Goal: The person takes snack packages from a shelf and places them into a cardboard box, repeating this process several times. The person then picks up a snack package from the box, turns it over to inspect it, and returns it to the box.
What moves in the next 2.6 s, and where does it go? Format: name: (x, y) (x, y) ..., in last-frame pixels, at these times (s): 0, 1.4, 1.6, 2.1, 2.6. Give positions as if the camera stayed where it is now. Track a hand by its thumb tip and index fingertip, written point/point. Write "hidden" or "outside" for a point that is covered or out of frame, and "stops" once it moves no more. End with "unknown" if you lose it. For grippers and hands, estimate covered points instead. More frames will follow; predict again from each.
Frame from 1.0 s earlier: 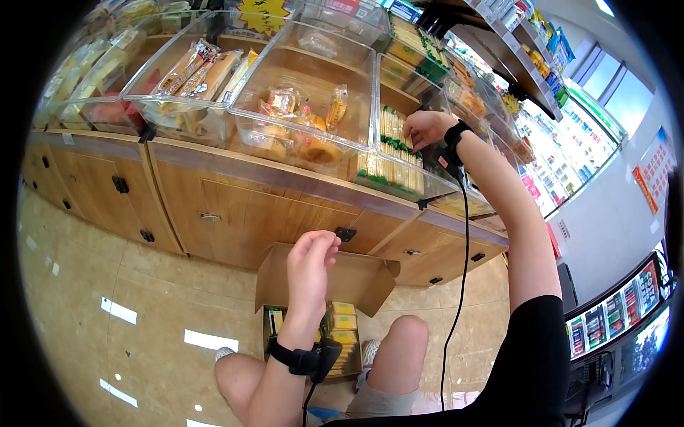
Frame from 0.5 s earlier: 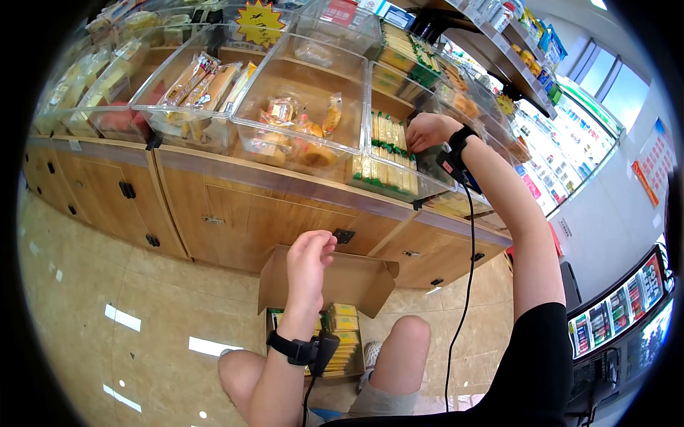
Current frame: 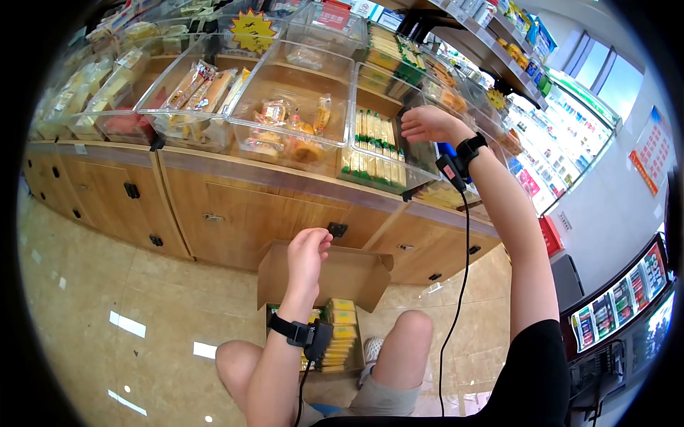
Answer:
left hand: (321, 232)/(327, 232) (364, 264)/(363, 262) (369, 271)/(367, 269) (373, 273)/(370, 272) (368, 276)/(364, 276)
right hand: (404, 116)/(403, 121) (394, 235)/(391, 242) (387, 242)/(385, 250) (387, 246)/(385, 255) (378, 252)/(375, 259)

